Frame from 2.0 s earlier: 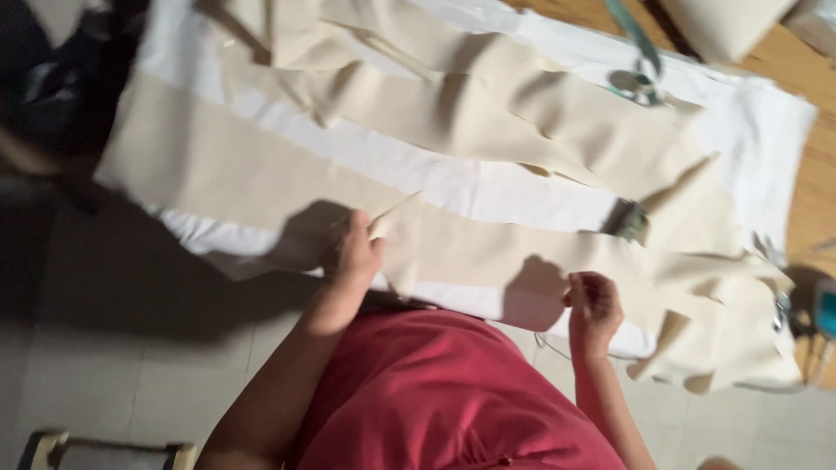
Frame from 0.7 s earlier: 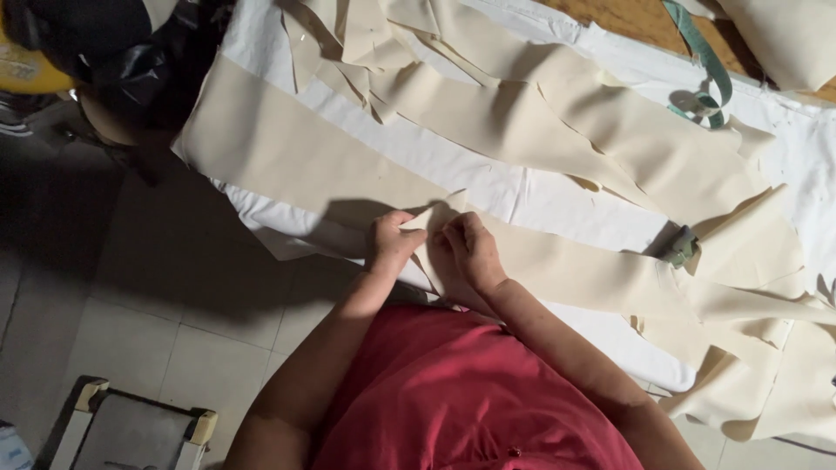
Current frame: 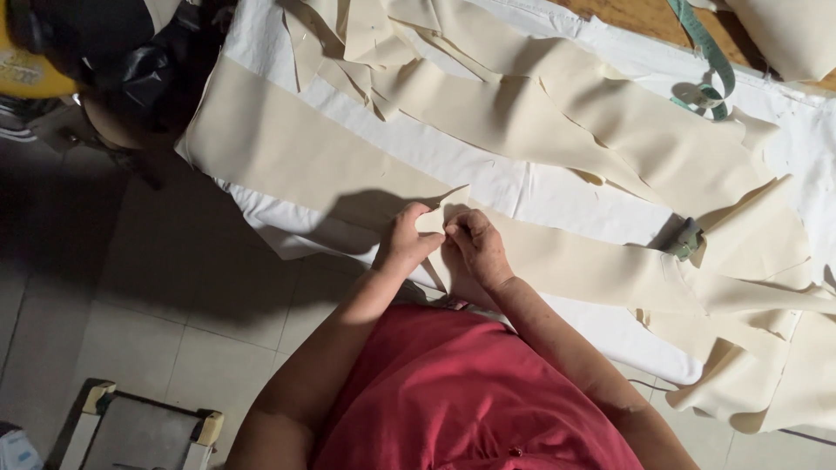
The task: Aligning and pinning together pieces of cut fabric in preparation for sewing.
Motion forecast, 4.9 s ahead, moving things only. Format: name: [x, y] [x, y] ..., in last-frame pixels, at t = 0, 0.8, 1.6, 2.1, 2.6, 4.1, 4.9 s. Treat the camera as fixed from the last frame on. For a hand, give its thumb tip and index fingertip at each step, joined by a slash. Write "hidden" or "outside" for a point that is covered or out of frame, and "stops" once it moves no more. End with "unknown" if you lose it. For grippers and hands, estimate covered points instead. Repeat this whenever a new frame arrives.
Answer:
long cream fabric strip: [588, 268] [590, 269] [473, 187] [515, 150] [556, 96] [499, 93] [499, 93]
long cream fabric strip: [300, 157] [300, 157] [300, 157] [300, 157] [300, 157] [431, 211] [417, 203]
left hand: [442, 236]/[433, 214] [439, 233]/[439, 216] [225, 1]/outside unknown
right hand: [451, 226]/[451, 226] [451, 223]/[451, 223] [754, 365]/[683, 324] outside [791, 29]/outside [652, 340]/[659, 335] [612, 305]/[615, 308]

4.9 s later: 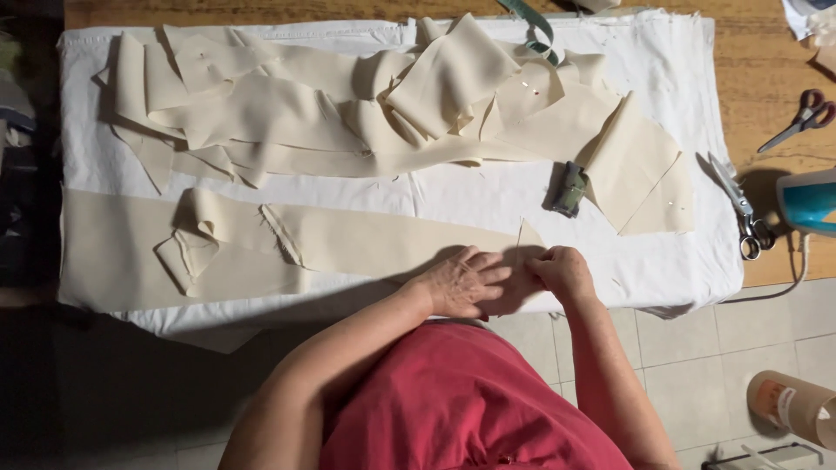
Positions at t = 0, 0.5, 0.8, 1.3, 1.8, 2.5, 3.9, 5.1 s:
long cream fabric strip: [327, 244] [328, 241] [330, 244] [325, 224] [344, 243] [346, 255] [361, 251] [383, 247]
left hand: [480, 312]/[494, 293] [483, 309]/[505, 279] [333, 231]/[330, 196] [274, 211]/[265, 196] [259, 258]/[273, 266] [463, 287]/[481, 262] [523, 257]/[516, 261] [518, 268]/[524, 278]
right hand: [532, 264]/[538, 265] [580, 192]/[585, 194] [559, 213]/[577, 204] [543, 251]/[549, 244] [566, 263]/[559, 265] [580, 264]/[588, 250] [576, 279]/[578, 252] [570, 281]/[586, 284]

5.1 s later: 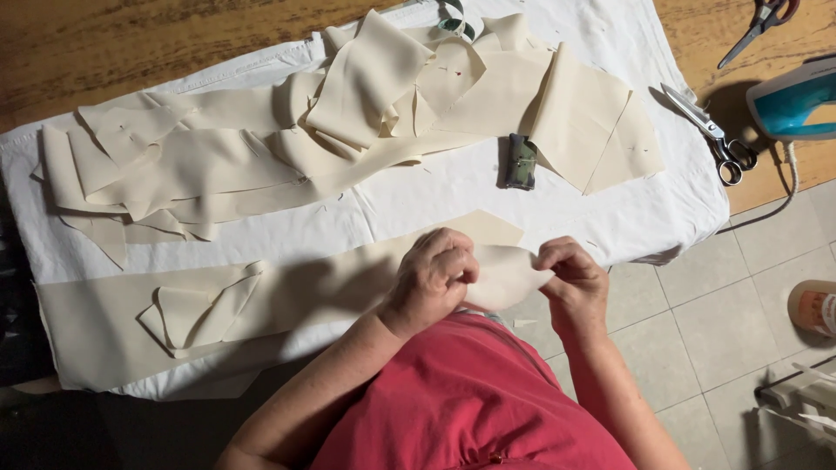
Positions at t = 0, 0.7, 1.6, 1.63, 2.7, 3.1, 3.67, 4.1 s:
left hand: [465, 270]/[468, 281] [468, 271]/[487, 260] [466, 243]/[460, 233] [466, 243]/[460, 234] [477, 241]/[452, 219] [479, 238]/[467, 228] [487, 242]/[477, 239] [483, 245]/[480, 240]
right hand: [525, 267]/[541, 267] [518, 243]/[520, 231] [518, 237]/[534, 224] [519, 237]/[534, 224] [524, 168]/[528, 167] [511, 240]/[512, 241] stops

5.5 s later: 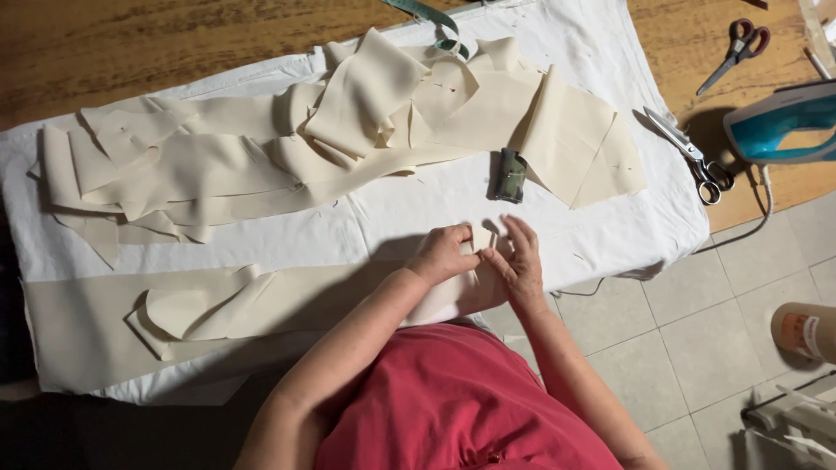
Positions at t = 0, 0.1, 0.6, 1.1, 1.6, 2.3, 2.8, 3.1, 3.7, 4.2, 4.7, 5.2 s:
long cream fabric strip: [294, 300] [295, 300] [405, 306] [366, 306] [384, 285] [397, 285] [398, 270] [377, 258] [441, 275] [444, 268] [423, 281] [401, 295]
left hand: [480, 258]/[473, 249] [485, 262]/[475, 251] [343, 257]/[333, 238] [322, 318]/[310, 294] [299, 287]/[297, 301] [231, 312]/[245, 319] [219, 308]/[237, 311] [123, 284]/[144, 285] [242, 346]/[252, 352] [261, 288]/[231, 284] [291, 307]/[298, 308] [278, 330]/[282, 337]
right hand: [483, 251]/[502, 220] [480, 261]/[495, 219] [707, 192]/[762, 183] [442, 280]/[437, 253] [470, 277]/[473, 259] [612, 232]/[620, 226] [470, 276]/[461, 242] [518, 237]/[507, 227] [591, 253]/[586, 249] [392, 283]/[382, 278] [331, 278]/[318, 276] [277, 303]/[267, 302]

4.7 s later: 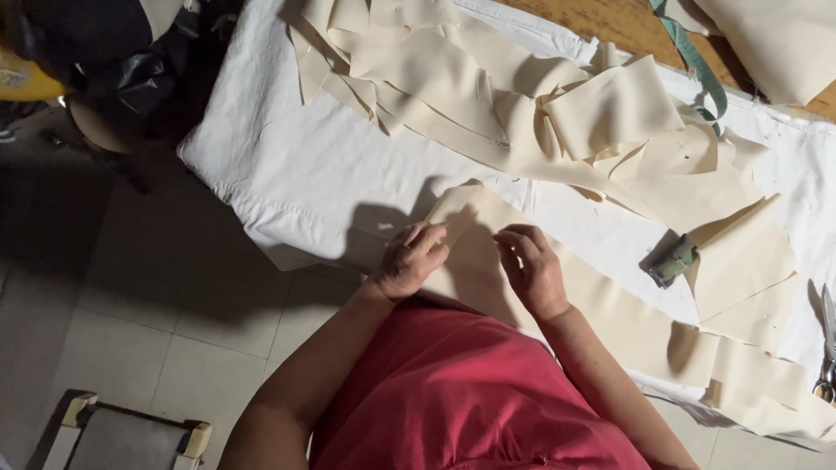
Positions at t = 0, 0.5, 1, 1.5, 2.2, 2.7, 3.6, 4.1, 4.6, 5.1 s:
long cream fabric strip: [588, 303] [590, 307] [546, 303] [542, 307] [587, 304] [582, 300] stops
left hand: [442, 241]/[446, 246] [457, 260]/[450, 266] [458, 251]/[460, 252] [442, 231]/[458, 233] [390, 209]/[381, 210] [379, 166]/[373, 171] [402, 197]/[399, 196] [384, 206]/[378, 195] [378, 205]/[370, 196] [379, 204]/[372, 197]
right hand: [500, 243]/[494, 235] [450, 233]/[441, 226] [465, 245]/[459, 242] [465, 242]/[462, 239] [511, 226]/[511, 222] [488, 251]/[490, 249] [462, 229]/[465, 228] [455, 209]/[458, 209] [456, 198]/[459, 198] [463, 191]/[465, 192]

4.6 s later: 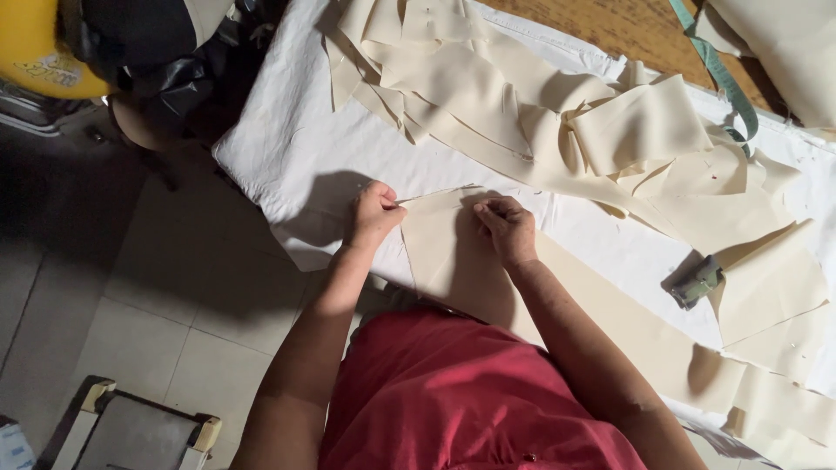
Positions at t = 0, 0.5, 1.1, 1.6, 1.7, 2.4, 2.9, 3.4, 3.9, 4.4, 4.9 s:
left hand: [400, 209]/[393, 200] [401, 208]/[394, 201] [400, 206]/[393, 198] [412, 214]/[396, 199] [412, 214]/[398, 202] [410, 214]/[408, 209] [408, 204]/[405, 197] [412, 212]/[407, 201] [410, 214]/[406, 202] stops
right hand: [478, 205]/[481, 206] [485, 199]/[487, 200] [454, 226]/[457, 223] [451, 234]/[453, 230] [452, 233]/[453, 230] [445, 221]/[446, 217] [439, 255]/[439, 248] [446, 250]/[445, 241] [441, 221]/[443, 216] stops

